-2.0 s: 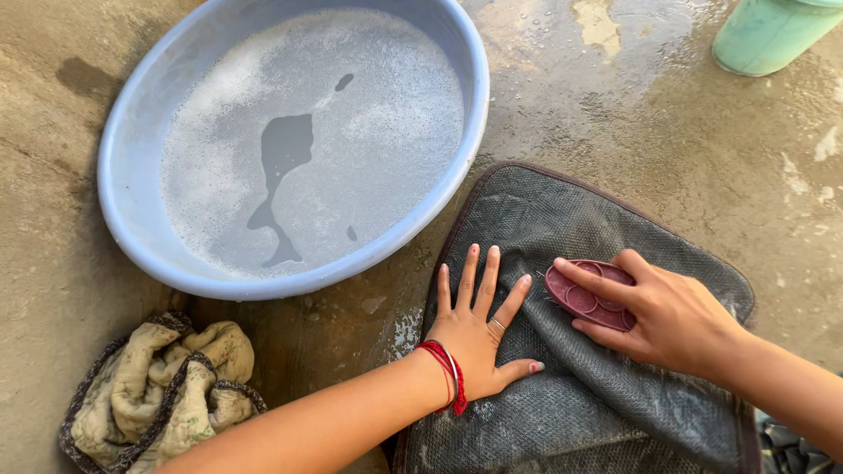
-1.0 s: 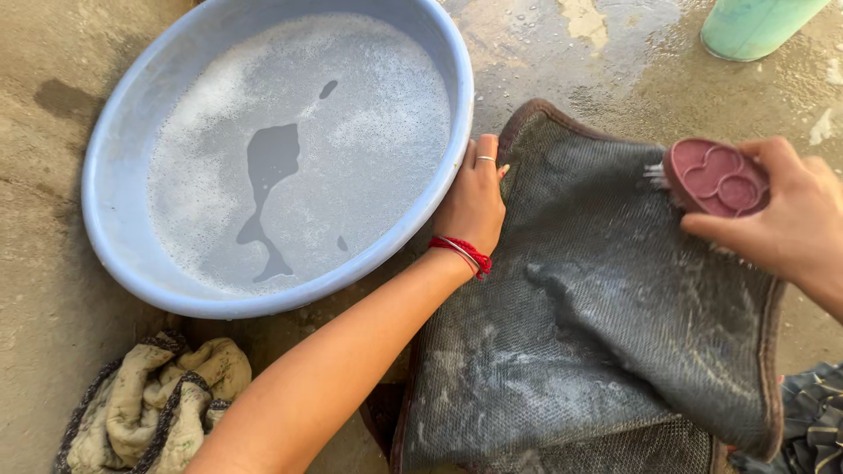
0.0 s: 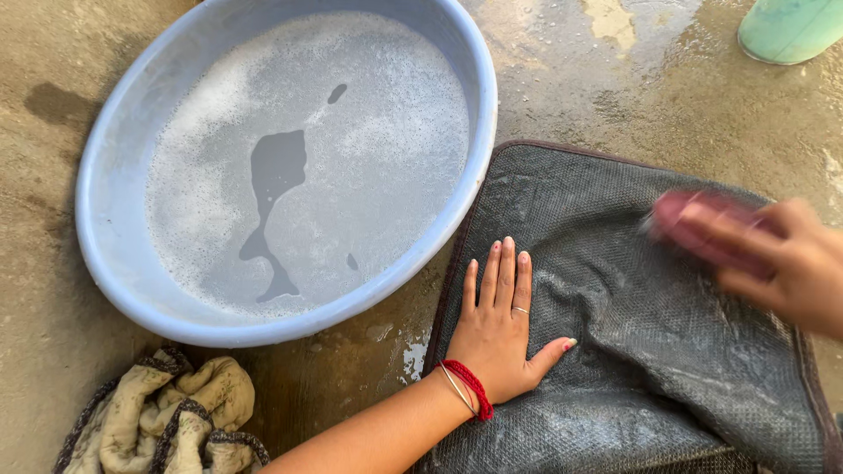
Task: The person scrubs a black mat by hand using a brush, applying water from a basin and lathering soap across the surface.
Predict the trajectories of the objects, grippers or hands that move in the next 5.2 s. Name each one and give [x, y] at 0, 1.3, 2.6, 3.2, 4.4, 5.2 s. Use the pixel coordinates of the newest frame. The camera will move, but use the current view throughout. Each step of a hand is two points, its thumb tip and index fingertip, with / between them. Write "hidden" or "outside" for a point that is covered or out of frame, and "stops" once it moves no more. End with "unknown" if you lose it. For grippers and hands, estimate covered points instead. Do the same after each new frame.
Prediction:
maroon scrub brush: [711, 230] [823, 219] [658, 203] [588, 217] [685, 157] [642, 235]
black mat with brown trim: [619, 327] [624, 329] [639, 326] [622, 321] [594, 302] [606, 309]
left hand: [568, 341]/[516, 252] [516, 250]/[457, 201] [581, 270]/[573, 206] [534, 377]/[529, 286] [536, 372]/[498, 258] [539, 369]/[500, 261]
right hand: [713, 286]/[685, 220] [791, 226]/[781, 231] [667, 239]/[648, 160] [570, 244]/[552, 199] [627, 194]/[635, 139] [639, 269]/[634, 238]

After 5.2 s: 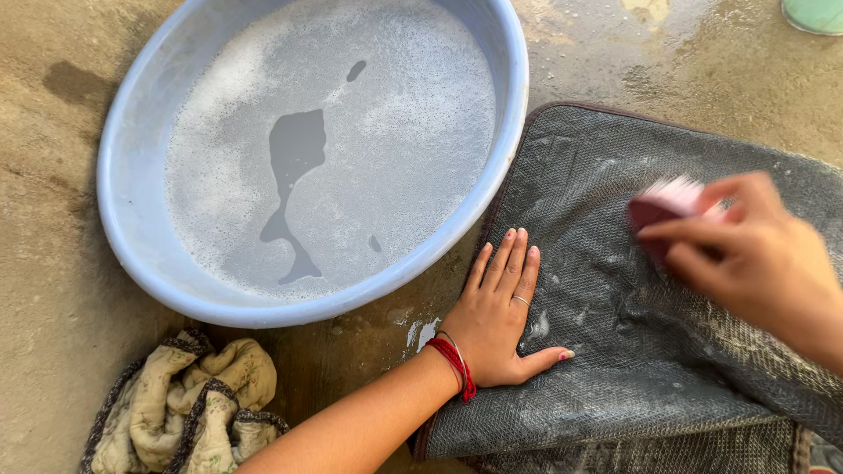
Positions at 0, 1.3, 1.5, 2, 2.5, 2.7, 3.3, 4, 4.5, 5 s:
maroon scrub brush: [674, 221] [753, 169] [678, 263] [715, 260] [676, 262] [806, 182] outside [796, 165] [574, 301] [817, 142]
black mat with brown trim: [639, 296] [650, 301] [652, 303] [659, 306] [654, 303] [655, 304] [658, 305] [658, 299] [653, 306] [651, 297]
left hand: [567, 356]/[528, 247] [569, 355]/[533, 249] [569, 354]/[533, 248] [571, 354]/[536, 248] [569, 353]/[535, 247] [570, 354]/[536, 248] [571, 352]/[538, 247] [571, 348]/[537, 243] [562, 341]/[528, 223] [563, 339]/[518, 220]
right hand: [671, 256]/[666, 224] [716, 214]/[694, 161] [683, 296]/[646, 246] [720, 288]/[687, 234] [692, 291]/[650, 230] [770, 221]/[753, 150] [799, 223]/[802, 148] [796, 207]/[787, 144] [584, 329]/[539, 268] [726, 185]/[744, 109]

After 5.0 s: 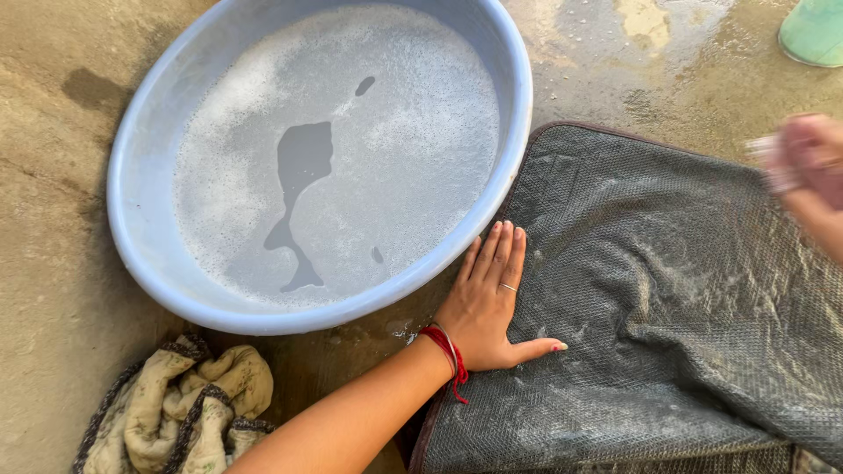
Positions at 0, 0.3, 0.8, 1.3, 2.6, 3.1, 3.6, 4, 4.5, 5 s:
maroon scrub brush: [803, 161] [588, 222] [546, 241] [554, 205] [561, 252] [688, 170] [785, 165] [731, 247] [813, 260] outside
black mat with brown trim: [645, 309] [652, 307] [650, 305] [646, 298] [634, 305] [642, 304] [640, 300] [641, 299] [637, 318] [683, 323]
left hand: [559, 350]/[515, 232] [557, 335]/[498, 224] [549, 320]/[481, 224] [551, 312]/[486, 220] [541, 305]/[493, 224] [543, 305]/[497, 227] [541, 303]/[495, 225] [537, 303]/[496, 224] [541, 308]/[496, 237] [583, 227]/[564, 204]
right hand: [717, 202]/[734, 128] [571, 259]/[553, 207] [527, 273]/[513, 221] [542, 235]/[532, 181] [547, 290]/[522, 230] [679, 201]/[690, 153] [740, 178]/[771, 134] [708, 278]/[700, 221] [826, 226]/[827, 208] outside

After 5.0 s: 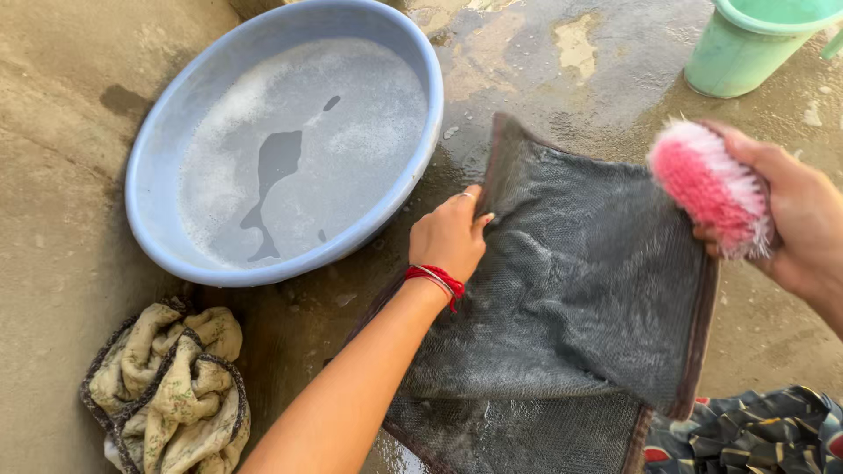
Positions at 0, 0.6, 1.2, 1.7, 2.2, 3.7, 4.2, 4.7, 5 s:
maroon scrub brush: [711, 188] [589, 311] [660, 257] [553, 383] [556, 354] [613, 336] [599, 352] [529, 315] [584, 424]
left hand: [486, 217]/[475, 199] [468, 334]/[434, 289] [460, 348]/[428, 306] [461, 344]/[431, 302] [599, 371]/[526, 314] [619, 374]/[633, 313] [610, 397]/[616, 328] [555, 343]/[543, 283] [591, 452]/[602, 388]
right hand: [745, 155]/[709, 147] [569, 337]/[562, 273] [632, 281]/[639, 232] [531, 423]/[538, 339] [653, 344]/[632, 320] [722, 330]/[693, 303] stops

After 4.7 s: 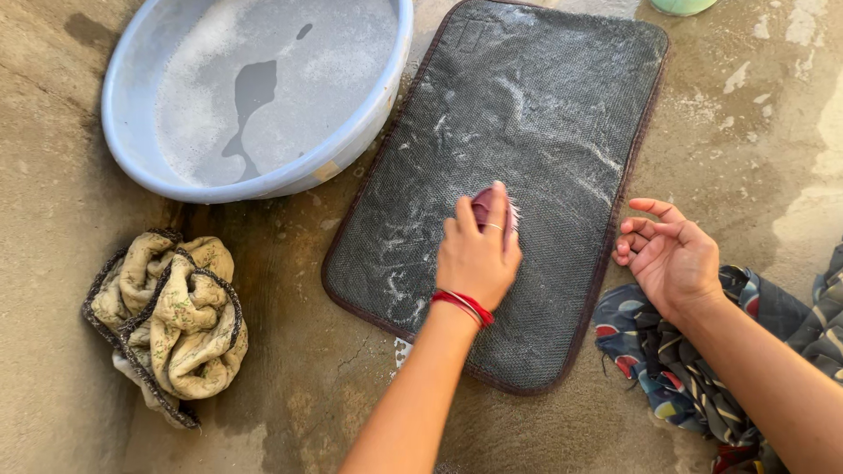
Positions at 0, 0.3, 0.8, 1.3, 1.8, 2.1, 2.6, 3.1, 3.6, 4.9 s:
maroon scrub brush: [493, 219] [541, 305] [451, 245] [387, 220] [350, 215] [429, 288] [393, 262] [381, 211] [469, 268] [474, 285]
left hand: [516, 243]/[503, 187] [547, 329]/[555, 270] [475, 266]/[457, 212] [409, 235]/[387, 186] [377, 228]/[357, 180] [450, 308]/[439, 252] [417, 281]/[396, 227] [412, 224]/[385, 171] [474, 252]/[439, 223] [485, 321]/[477, 254]

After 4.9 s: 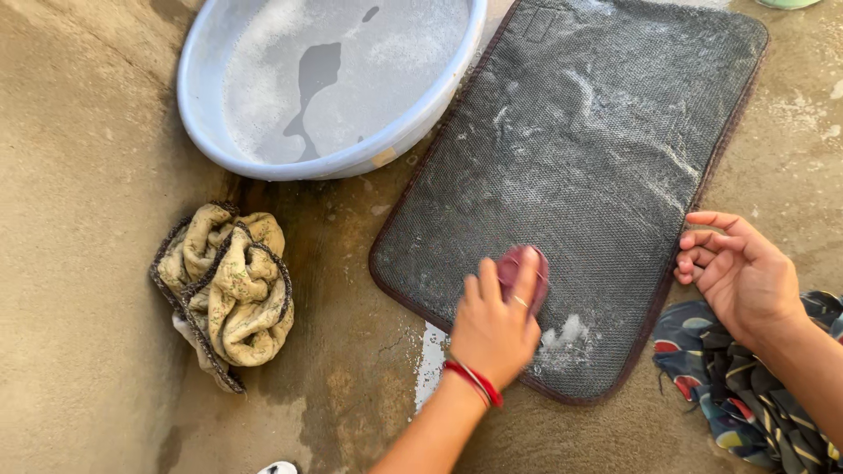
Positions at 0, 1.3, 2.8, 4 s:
maroon scrub brush: [522, 282] [639, 352] [583, 217] [653, 381]
left hand: [529, 319]/[528, 250] [631, 400]/[677, 325] [581, 260]/[593, 187] [623, 432]/[692, 374]

